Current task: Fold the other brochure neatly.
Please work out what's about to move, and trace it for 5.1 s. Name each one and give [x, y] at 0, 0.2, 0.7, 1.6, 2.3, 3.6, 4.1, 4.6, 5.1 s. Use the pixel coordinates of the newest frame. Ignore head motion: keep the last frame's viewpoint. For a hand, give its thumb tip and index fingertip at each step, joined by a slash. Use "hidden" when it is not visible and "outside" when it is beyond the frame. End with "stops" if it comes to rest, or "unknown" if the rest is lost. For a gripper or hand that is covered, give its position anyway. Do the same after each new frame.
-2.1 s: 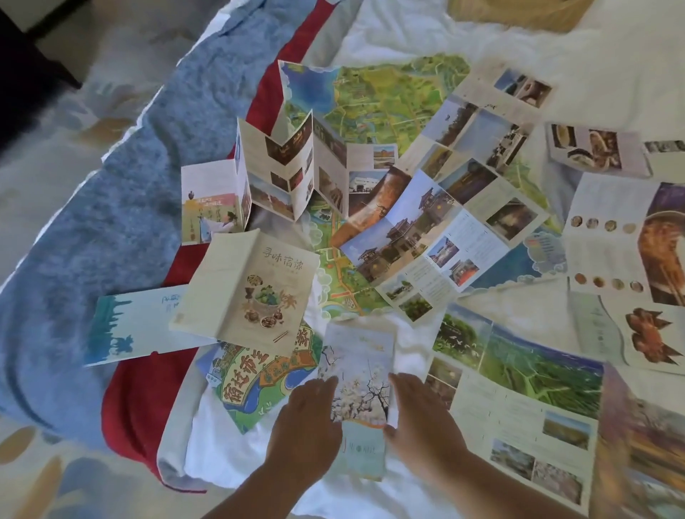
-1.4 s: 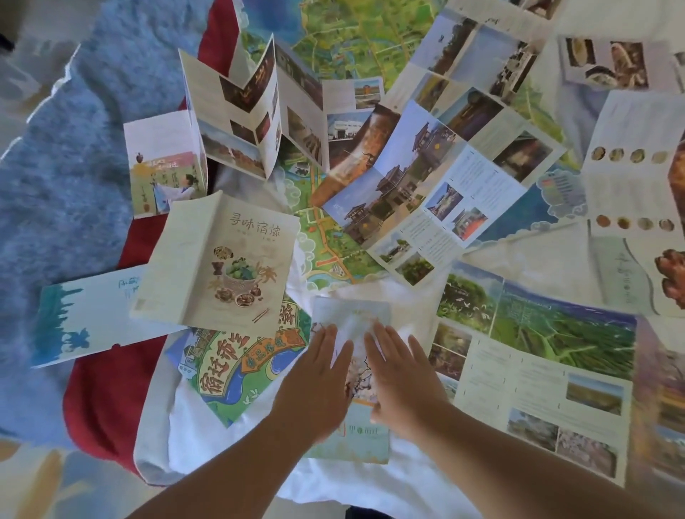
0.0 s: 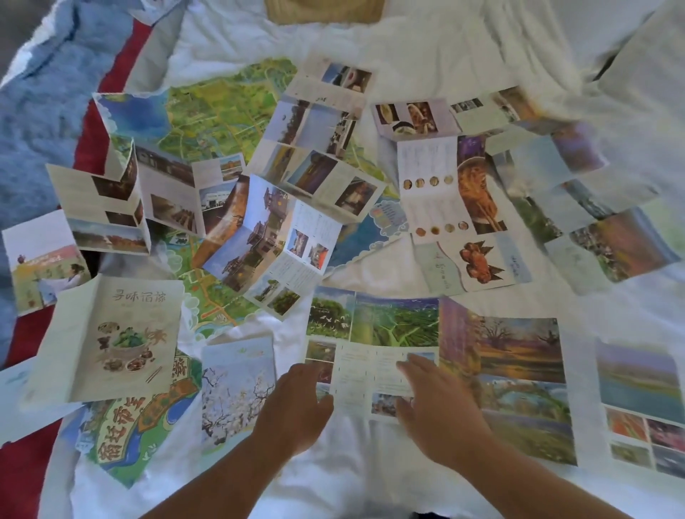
green brochure with colorful fields cover: [471, 380] [474, 376] [472, 374] [495, 375] [502, 383] [505, 384] [503, 385] [494, 380] [462, 369]
left hand: [331, 388]/[329, 357] [332, 391]/[319, 357] [329, 377]/[321, 367] [383, 370]/[373, 328] [456, 392]/[422, 351] [446, 380]/[416, 342] [441, 385]/[421, 344] [442, 382]/[425, 342] [443, 382]/[418, 347]
right hand: [393, 390]/[395, 351] [424, 396]/[419, 357] [437, 389]/[430, 355] [424, 389]/[419, 363] [457, 388]/[445, 370] [536, 404]/[541, 372] [534, 403]/[545, 375] [536, 396]/[538, 366] [528, 383]/[525, 350]

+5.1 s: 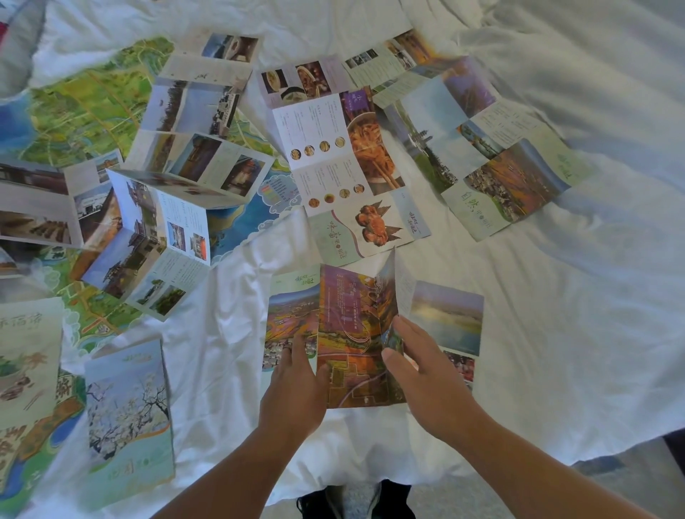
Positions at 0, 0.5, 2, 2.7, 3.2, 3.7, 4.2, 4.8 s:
green brochure with colorful fields cover: [369, 337] [369, 338] [370, 339] [384, 333] [409, 328] [422, 322] [432, 335] [437, 340]
left hand: [324, 356]/[300, 325] [323, 359]/[295, 332] [324, 361]/[311, 360] [349, 362]/[340, 361] [393, 370]/[390, 372] [405, 369]/[399, 360] [412, 372]/[402, 378] [422, 379]/[414, 380]
right hand: [384, 344]/[392, 310] [383, 350]/[399, 307] [398, 365]/[382, 335] [403, 366]/[386, 331] [403, 369]/[389, 330] [415, 355]/[397, 332] [470, 366]/[462, 351] [473, 370]/[477, 358]

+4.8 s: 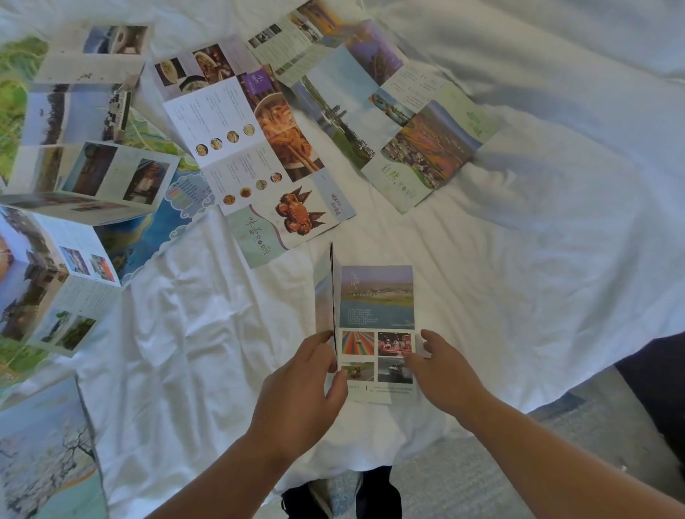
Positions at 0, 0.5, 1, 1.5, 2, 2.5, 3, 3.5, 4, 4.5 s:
green brochure with colorful fields cover: [362, 324] [369, 325] [368, 323] [359, 316] [345, 311] [338, 311] [294, 329] [281, 362] [295, 374] [290, 381]
left hand: [344, 369]/[334, 372] [360, 376]/[361, 343] [363, 375]/[365, 339] [354, 367]/[350, 318] [351, 365]/[349, 319] [348, 369]/[340, 313] [315, 389]/[320, 338] [284, 417]/[288, 368] [293, 358]/[279, 314] [288, 447]/[292, 390]
right hand: [405, 347]/[408, 335] [400, 351]/[394, 340] [404, 345]/[396, 336] [383, 342]/[370, 328] [364, 342]/[351, 325] [341, 340]/[340, 319] [335, 351]/[310, 339] [298, 398]/[290, 336] [300, 374]/[289, 310] [318, 424]/[297, 359]

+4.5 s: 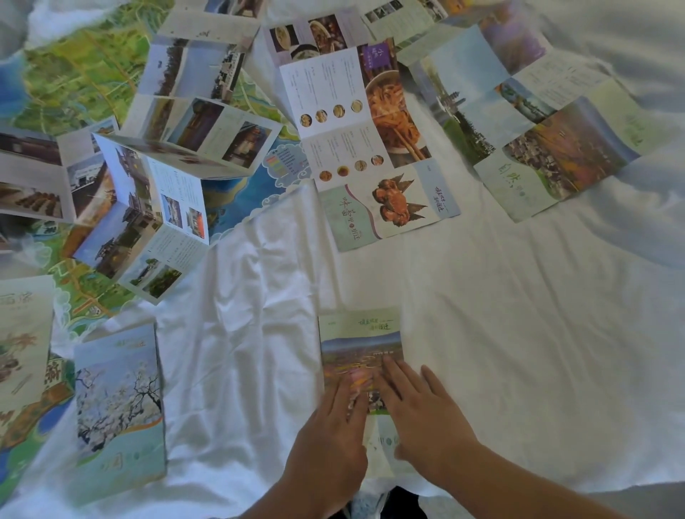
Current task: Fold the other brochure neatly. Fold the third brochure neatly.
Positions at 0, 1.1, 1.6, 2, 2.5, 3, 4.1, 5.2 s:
green brochure with colorful fields cover: [364, 380] [364, 387] [360, 368] [359, 372] [357, 376] [341, 374] [67, 417] [23, 394]
left hand: [356, 451]/[366, 390] [375, 376]/[381, 329] [356, 402]/[363, 346] [338, 505]/[363, 455] [343, 399]/[345, 365] [312, 385]/[322, 347] [104, 445]/[94, 402] [142, 306]/[131, 284]
right hand: [387, 433]/[375, 358] [393, 437]/[375, 359] [384, 416]/[372, 343] [383, 434]/[373, 346] [390, 427]/[372, 346] [377, 427]/[361, 342] [151, 464]/[141, 379] [179, 248]/[186, 199]

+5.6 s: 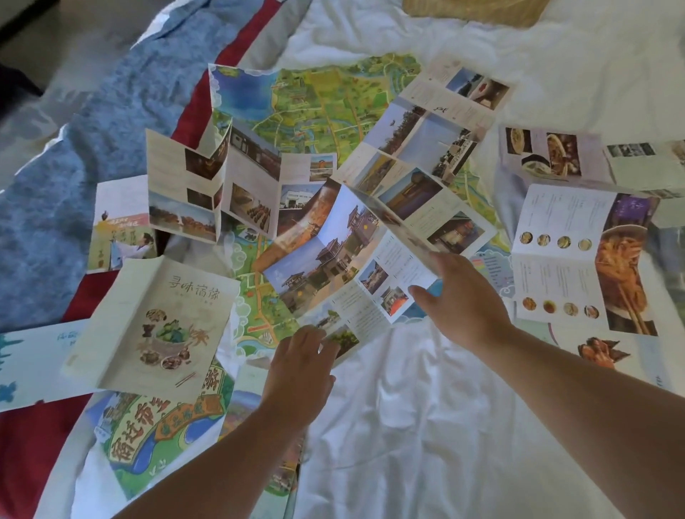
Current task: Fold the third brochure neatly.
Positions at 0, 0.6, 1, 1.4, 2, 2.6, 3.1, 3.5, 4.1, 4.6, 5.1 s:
pale blue brochure with building photos: [375, 257] [372, 261] [373, 257] [383, 250] [379, 257] [323, 310] [328, 312] [328, 311] [348, 310] [383, 308] [372, 331]
left hand: [326, 394]/[327, 361] [324, 350]/[319, 342] [307, 335]/[295, 317] [308, 323]/[316, 298] [299, 324]/[306, 300] [188, 345]/[203, 318] [197, 344]/[211, 339] [203, 348]/[218, 346] [212, 350]/[228, 350] [237, 357]/[253, 357] [224, 372]/[239, 378]
right hand: [410, 284]/[424, 249] [410, 273]/[415, 264] [428, 271]/[428, 279] [415, 281]/[430, 271] [402, 298]/[419, 278] [420, 326]/[436, 303] [428, 348]/[450, 341] [449, 342]/[451, 345] [491, 336]/[489, 339] [561, 339]/[552, 346] [531, 369]/[539, 363]

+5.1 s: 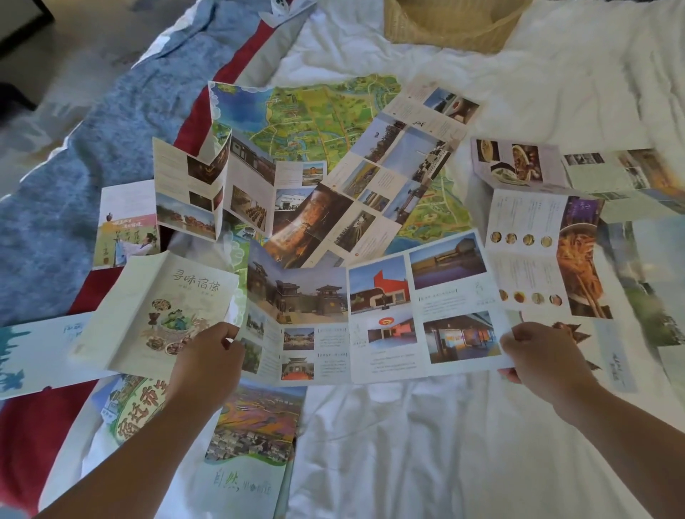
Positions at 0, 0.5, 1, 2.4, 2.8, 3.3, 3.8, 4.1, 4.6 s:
pale blue brochure with building photos: [361, 315] [361, 323] [354, 321] [343, 323] [339, 325] [347, 325] [356, 327] stops
left hand: [228, 347]/[243, 351] [248, 350]/[260, 357] [247, 347]/[260, 351] [259, 347]/[266, 358] [260, 347]/[267, 356] [259, 349]/[266, 359] [267, 348]/[277, 357] [272, 349]/[281, 358] [290, 347]/[299, 353]
right hand: [498, 338]/[505, 334] [473, 352]/[481, 333] [450, 331]/[451, 322] [399, 352]/[403, 346] [406, 346]/[410, 341] [420, 359]/[403, 350] [432, 365]/[412, 343] [413, 377]/[422, 332] [376, 388]/[381, 338]

